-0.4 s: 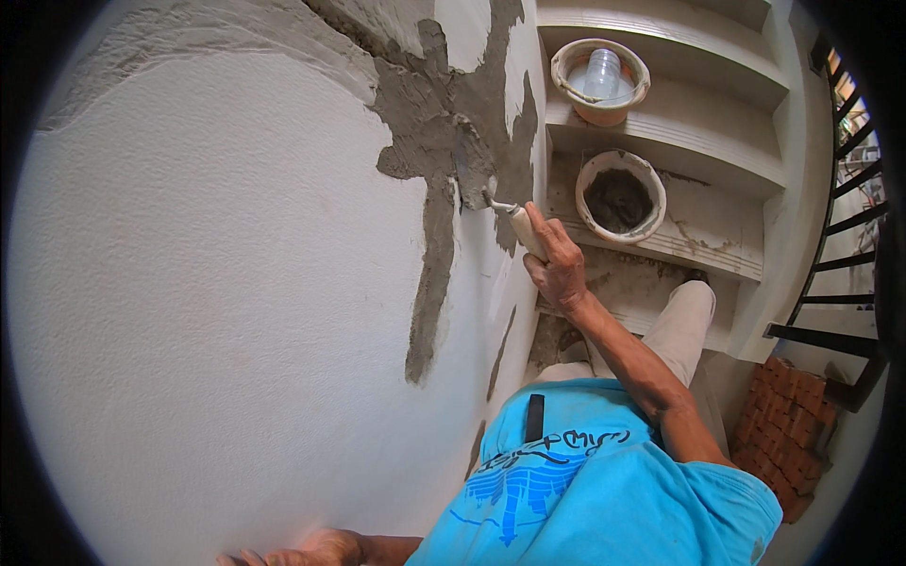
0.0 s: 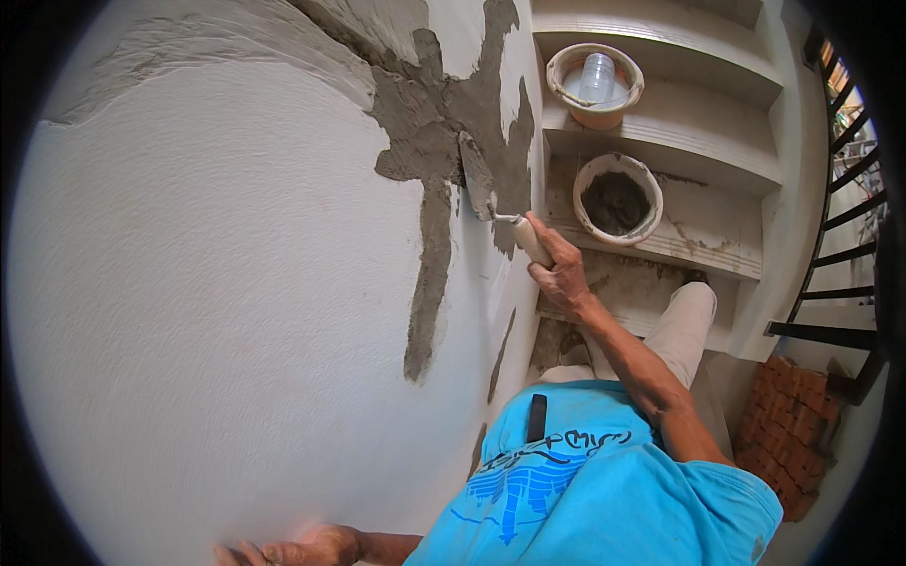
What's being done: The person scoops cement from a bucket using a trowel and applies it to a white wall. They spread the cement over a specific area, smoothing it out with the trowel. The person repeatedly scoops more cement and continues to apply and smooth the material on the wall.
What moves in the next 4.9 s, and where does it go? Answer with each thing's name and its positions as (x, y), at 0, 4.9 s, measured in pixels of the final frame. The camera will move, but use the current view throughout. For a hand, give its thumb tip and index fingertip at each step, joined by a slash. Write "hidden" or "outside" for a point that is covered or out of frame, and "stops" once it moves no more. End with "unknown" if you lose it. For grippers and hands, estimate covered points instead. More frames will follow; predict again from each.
cement trowel with pale handle: (488, 207) (472, 158)
right hand: (537, 264)/(530, 212) (529, 232)/(520, 170)

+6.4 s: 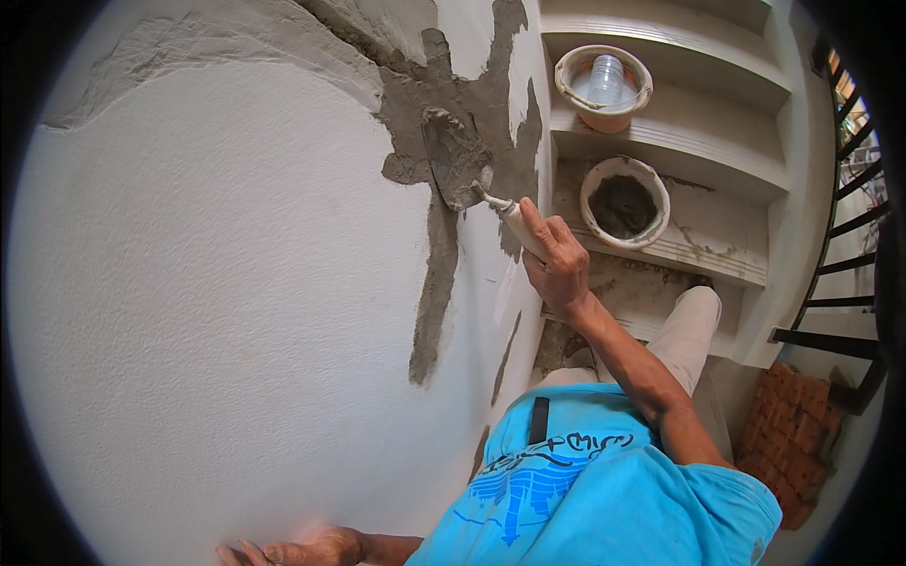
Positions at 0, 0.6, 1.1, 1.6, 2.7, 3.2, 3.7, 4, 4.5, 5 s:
cement trowel with pale handle: (476, 187) (490, 198) (469, 203) (468, 210) (460, 219) (471, 220) (491, 208) (452, 213) (456, 221) (456, 227)
right hand: (532, 247)/(524, 200) (536, 259)/(532, 206) (533, 263)/(523, 210) (535, 267)/(524, 217) (529, 274)/(516, 225) (534, 281)/(524, 229) (543, 271)/(533, 221) (522, 274)/(510, 222) (525, 280)/(514, 229) (524, 285)/(510, 236)

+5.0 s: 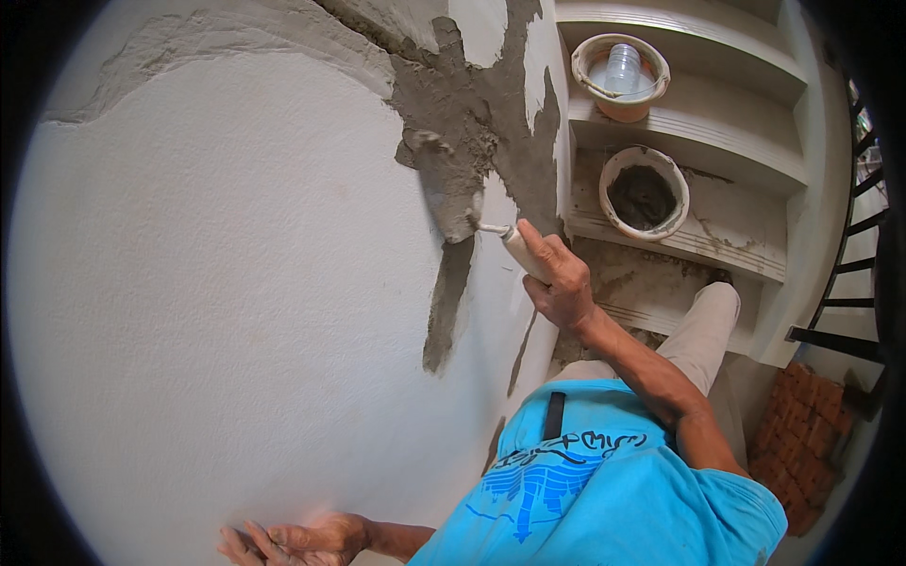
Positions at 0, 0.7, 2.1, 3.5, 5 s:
cement trowel with pale handle: (469, 216) (492, 239) (488, 202) (497, 258) (505, 186)
right hand: (538, 275)/(522, 225) (557, 284)/(540, 239) (543, 267)/(534, 214) (556, 318)/(543, 256) (547, 259)/(549, 196)

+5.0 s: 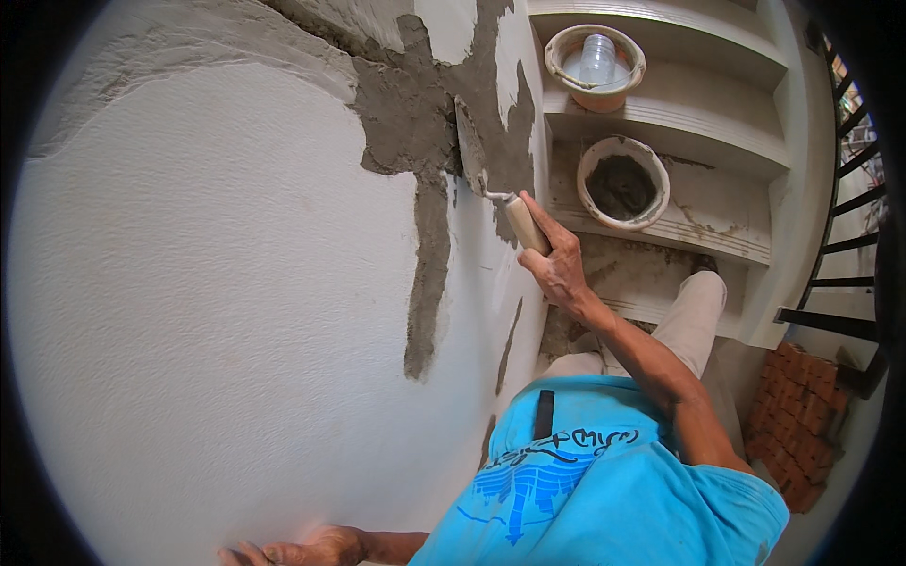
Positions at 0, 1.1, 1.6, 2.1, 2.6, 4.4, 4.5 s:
cement trowel with pale handle: (481, 184) (487, 176) (488, 194) (463, 160) (455, 146) (482, 190) (484, 192)
right hand: (527, 256)/(527, 192) (539, 243)/(532, 183) (545, 256)/(534, 198) (520, 231)/(513, 170) (516, 225)/(507, 160) (537, 258)/(530, 200) (537, 259)/(531, 200)

